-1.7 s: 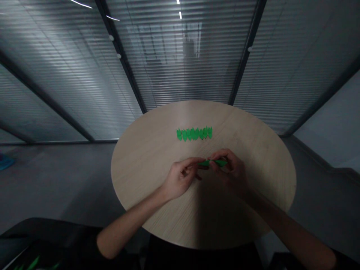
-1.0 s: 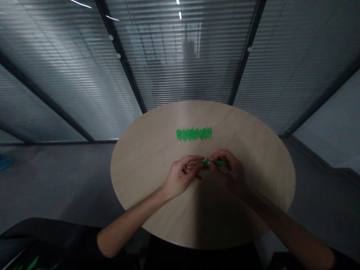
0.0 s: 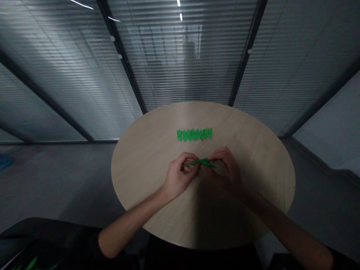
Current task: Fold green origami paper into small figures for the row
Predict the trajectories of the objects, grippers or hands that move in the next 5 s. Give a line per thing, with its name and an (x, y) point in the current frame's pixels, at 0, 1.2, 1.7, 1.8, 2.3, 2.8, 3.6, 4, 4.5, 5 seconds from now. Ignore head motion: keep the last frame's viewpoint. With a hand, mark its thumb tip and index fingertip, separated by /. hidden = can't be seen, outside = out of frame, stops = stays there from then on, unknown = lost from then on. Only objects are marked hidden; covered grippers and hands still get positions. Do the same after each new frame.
green origami paper: (204, 162) (195, 168) (196, 167) (196, 168) (191, 167) stops
left hand: (200, 164)/(197, 161) (201, 170)/(202, 168) (201, 170)/(200, 166) (202, 171)/(200, 167) (201, 168)/(197, 167) stops
right hand: (206, 167)/(210, 163) (207, 169)/(207, 171) (207, 168)/(207, 169) (208, 168)/(208, 169) (205, 168)/(207, 169) (206, 168)/(207, 170) (206, 168)/(208, 169) (206, 168)/(206, 167) (206, 167)/(206, 171) (203, 170)/(204, 172)

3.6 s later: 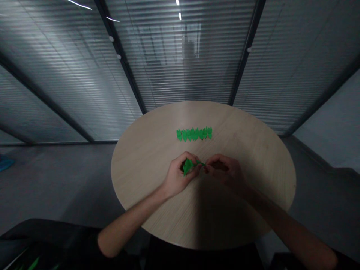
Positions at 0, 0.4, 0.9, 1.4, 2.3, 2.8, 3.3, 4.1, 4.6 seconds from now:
green origami paper: (190, 167) (189, 166) (189, 166) (189, 167) (192, 168) (193, 168) (194, 168) (197, 167) (198, 167)
left hand: (201, 166)/(196, 167) (200, 167)/(195, 167) (200, 166)/(195, 166) (201, 166)/(195, 167) (200, 170)/(196, 167) (199, 172)/(198, 168) (199, 173)/(198, 167) (197, 172)/(201, 163) (200, 173)/(201, 164)

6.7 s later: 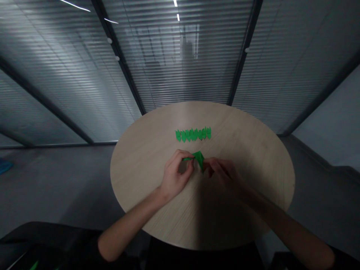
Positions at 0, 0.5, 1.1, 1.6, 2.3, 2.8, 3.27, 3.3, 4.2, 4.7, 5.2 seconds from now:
green origami paper: (199, 159) (202, 167) (204, 164) (203, 164) (203, 164) (203, 168) (202, 170) (202, 170) (202, 170) (202, 168) (201, 165)
left hand: (192, 161)/(194, 160) (197, 166)/(195, 164) (201, 172)/(202, 167) (198, 166)/(197, 164) (194, 164)/(197, 162) (194, 168)/(197, 164) (195, 170)/(198, 167) (195, 169)/(198, 167) (195, 168)/(198, 166) (196, 169)/(199, 165) (194, 164)/(196, 162)
right hand: (210, 162)/(204, 170) (207, 165)/(204, 164) (210, 161)/(209, 162) (207, 166)/(207, 163) (207, 166)/(206, 164) (206, 169)/(205, 168) (206, 169)/(206, 173) (206, 169)/(206, 173) (205, 169)/(205, 173) (205, 169)/(204, 172) (208, 164)/(204, 164)

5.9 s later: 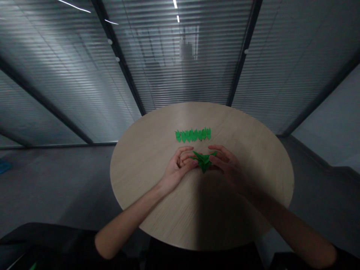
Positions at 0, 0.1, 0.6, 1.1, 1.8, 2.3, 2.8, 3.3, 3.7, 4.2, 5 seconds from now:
left hand: (197, 161)/(194, 150) (199, 164)/(195, 150) (200, 163)/(194, 149) (202, 168)/(195, 151) (202, 165)/(194, 151) (197, 170)/(201, 164) (193, 161)/(194, 160) (197, 168)/(202, 166) (197, 167)/(197, 160) (201, 168)/(200, 166) (208, 175)/(205, 175)
right hand: (209, 157)/(209, 149) (209, 158)/(208, 150) (205, 167)/(202, 156) (202, 167)/(200, 161) (201, 166)/(209, 164) (205, 161)/(213, 157) (212, 157)/(211, 155) (208, 167)/(204, 167) (204, 168)/(205, 165) (203, 168)/(206, 166) (205, 163)/(208, 168)

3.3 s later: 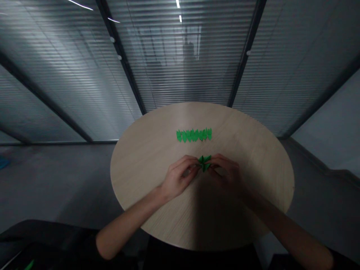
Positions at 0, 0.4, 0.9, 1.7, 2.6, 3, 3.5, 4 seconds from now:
green origami paper: (204, 163) (203, 163) (204, 163) (205, 168) (207, 170) (203, 161) stops
left hand: (197, 169)/(202, 167) (198, 167)/(198, 160) (202, 168)/(200, 166) (208, 175)/(205, 175) (208, 178)/(207, 182) (204, 168)/(202, 167) (200, 166)/(199, 161) (201, 167)/(199, 167)
right hand: (208, 167)/(204, 167) (205, 169)/(205, 165) (203, 168)/(207, 167) (205, 164)/(208, 169) (207, 159)/(208, 167) (204, 164)/(207, 170) (204, 165)/(208, 172) (208, 159)/(204, 168)

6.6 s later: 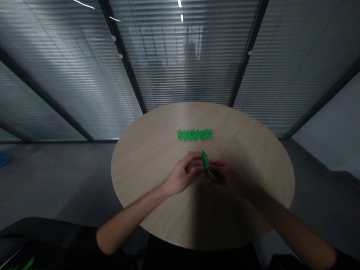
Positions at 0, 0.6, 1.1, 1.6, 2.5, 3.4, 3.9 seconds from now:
green origami paper: (206, 165) (201, 164) (203, 163) (201, 163) (202, 161) (198, 164) (199, 165)
left hand: (205, 168)/(206, 159) (201, 163)/(199, 156) (203, 167)/(201, 166) (201, 165)/(199, 163) (204, 164)/(200, 167) (204, 163)/(197, 170) (204, 163)/(198, 171)
right hand: (206, 166)/(203, 169) (202, 167)/(203, 172) (202, 164)/(203, 169) (205, 163)/(201, 168) (204, 163)/(205, 169) (200, 172)/(200, 174) (200, 169)/(201, 178)

